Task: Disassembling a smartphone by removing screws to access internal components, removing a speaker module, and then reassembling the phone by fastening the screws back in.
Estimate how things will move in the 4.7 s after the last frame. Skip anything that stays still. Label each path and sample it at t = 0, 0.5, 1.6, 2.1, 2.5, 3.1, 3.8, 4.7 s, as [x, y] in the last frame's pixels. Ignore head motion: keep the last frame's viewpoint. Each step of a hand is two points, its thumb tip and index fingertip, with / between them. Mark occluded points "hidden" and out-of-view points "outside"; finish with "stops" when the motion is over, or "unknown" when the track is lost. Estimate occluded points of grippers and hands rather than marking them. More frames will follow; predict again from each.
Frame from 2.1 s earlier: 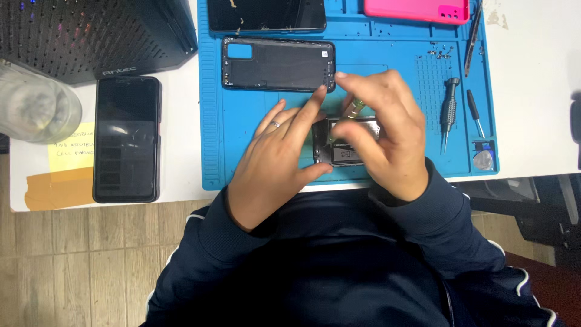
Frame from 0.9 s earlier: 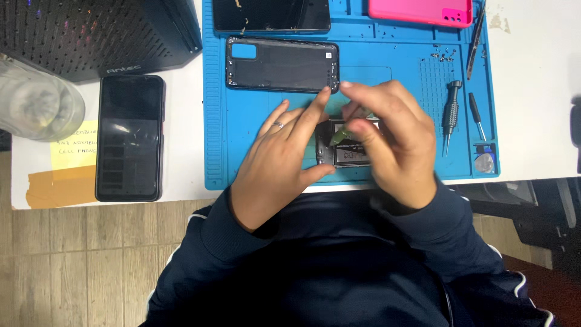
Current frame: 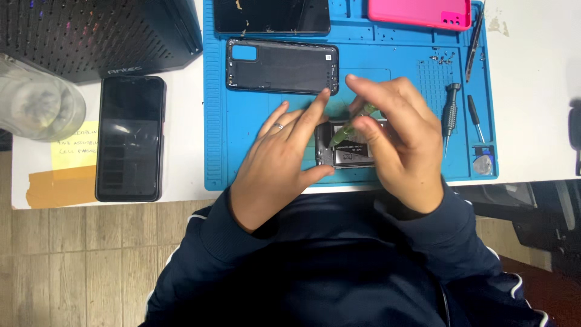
green screwdriver: [352, 124] [356, 121] [350, 119] [369, 120] [365, 117] [364, 116] [344, 112] [354, 118]
right hand: [358, 117]/[352, 81] [369, 121]/[370, 72] [346, 131]/[365, 96] [356, 128]/[394, 93] [347, 123]/[392, 95] [339, 124]/[390, 101] [339, 123]/[355, 80] [349, 127]/[373, 90]

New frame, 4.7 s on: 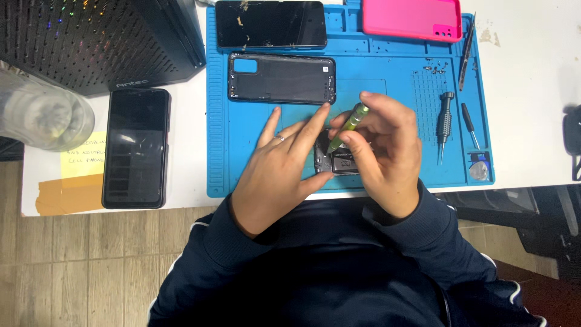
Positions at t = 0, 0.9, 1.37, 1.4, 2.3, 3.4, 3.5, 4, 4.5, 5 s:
green screwdriver: [349, 126] [348, 132] [344, 132] [344, 131] [339, 131] [340, 135] [342, 133] [342, 133] [342, 134] [338, 137]
right hand: [344, 135]/[366, 100] [339, 145]/[365, 113] [343, 142]/[353, 106] [344, 141]/[353, 106] [340, 142]/[346, 107] [338, 146]/[354, 117] [333, 143]/[353, 114] [335, 141]/[353, 115] [346, 139]/[355, 114] [345, 144]/[349, 120]

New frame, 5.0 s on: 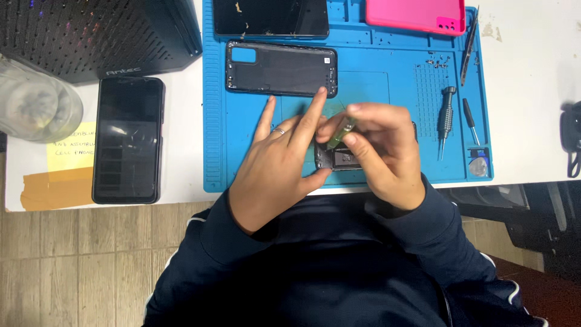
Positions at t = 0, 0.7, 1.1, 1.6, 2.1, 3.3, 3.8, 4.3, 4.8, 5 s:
green screwdriver: [341, 132] [347, 124] [345, 123] [347, 126] [359, 116] [515, 111] [485, 100] [484, 105] stops
black speaker module: [322, 150] [322, 150] [322, 150] [322, 150] [322, 150] [322, 150] [328, 141] [323, 141] [270, 120] [266, 117]
left hand: [328, 167]/[322, 95] [328, 170]/[320, 92] [328, 171]/[320, 91] [328, 171]/[321, 92] [329, 171]/[322, 93] [329, 167]/[336, 122] [340, 160]/[332, 154] [320, 147]/[328, 141] [272, 123]/[266, 110] [268, 120]/[270, 114]
right hand: [348, 140]/[353, 114] [338, 133]/[360, 104] [338, 131]/[358, 102] [343, 132]/[363, 106] [349, 124]/[380, 89] [505, 114]/[536, 111] [496, 110]/[504, 115] [505, 115]/[505, 120] [479, 122]/[478, 130] [468, 124]/[470, 131]

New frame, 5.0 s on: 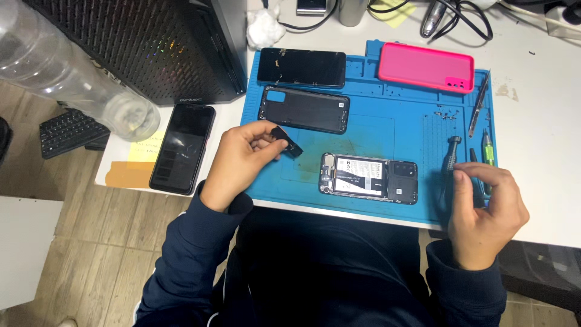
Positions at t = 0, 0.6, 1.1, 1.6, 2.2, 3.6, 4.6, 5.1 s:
black speaker module: [286, 142] [283, 138] [283, 139] [295, 158] [329, 178] [327, 137] stops
left hand: [285, 143]/[287, 139] [280, 133]/[291, 136] [277, 133]/[284, 132] [286, 157]/[279, 150] [310, 189]/[316, 193] [315, 139]/[318, 131] [348, 204]/[359, 145] [346, 195]/[355, 138]
right hand: [464, 167]/[466, 173] [461, 167]/[462, 172] [461, 167]/[461, 171] [459, 166]/[461, 172] [457, 169]/[459, 174] [454, 171]/[454, 176] [386, 201]/[410, 155] [383, 204]/[408, 153]

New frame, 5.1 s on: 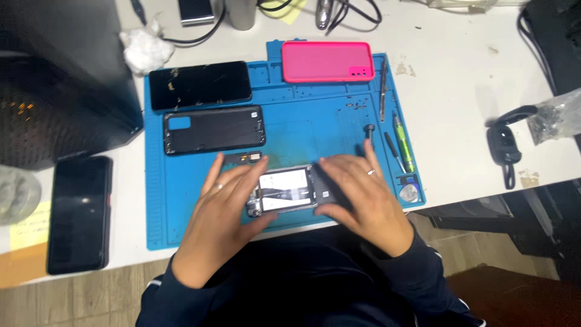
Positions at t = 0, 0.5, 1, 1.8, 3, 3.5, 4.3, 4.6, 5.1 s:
grey metal screwdriver: [369, 134] [369, 134] [369, 134] [327, 128] [315, 140] [315, 140] [314, 143] [310, 144] [317, 139]
left hand: [276, 215]/[267, 160] [274, 214]/[275, 174] [273, 214]/[271, 176] [271, 219]/[272, 185] [272, 220]/[272, 185] [272, 219]/[273, 185] [272, 220]/[272, 187] [272, 220]/[272, 187] [305, 230]/[310, 198]
right hand: [312, 216]/[321, 161] [362, 170]/[365, 155] [361, 148]/[379, 106] [322, 140]/[338, 111] [319, 148]/[319, 125] [316, 151]/[319, 124] [306, 165]/[323, 128] [318, 156]/[314, 132] [308, 155]/[326, 124]

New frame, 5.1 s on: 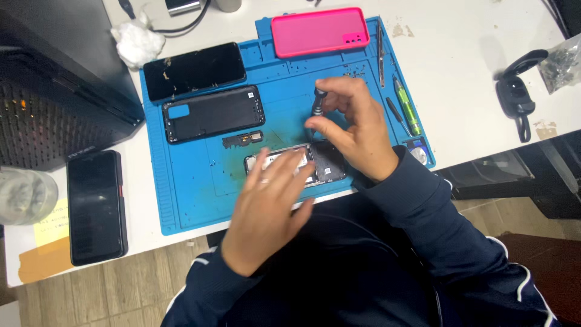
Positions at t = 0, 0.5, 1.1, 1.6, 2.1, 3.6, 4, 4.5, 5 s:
grey metal screwdriver: [317, 109] [310, 115] [307, 113] [408, 90] [403, 99] [347, 108] stops
left hand: [313, 198]/[314, 165] [329, 196]/[321, 162] [324, 193]/[320, 162] [326, 200]/[320, 166] [329, 204]/[328, 170] [323, 201]/[327, 171] stops
right hand: [307, 121]/[321, 87] [304, 126]/[312, 89] [299, 127]/[308, 87] [394, 100]/[438, 54] [391, 108]/[419, 65] [338, 119]/[356, 86] [352, 117]/[352, 89] [338, 118]/[352, 85] [355, 113]/[356, 82]

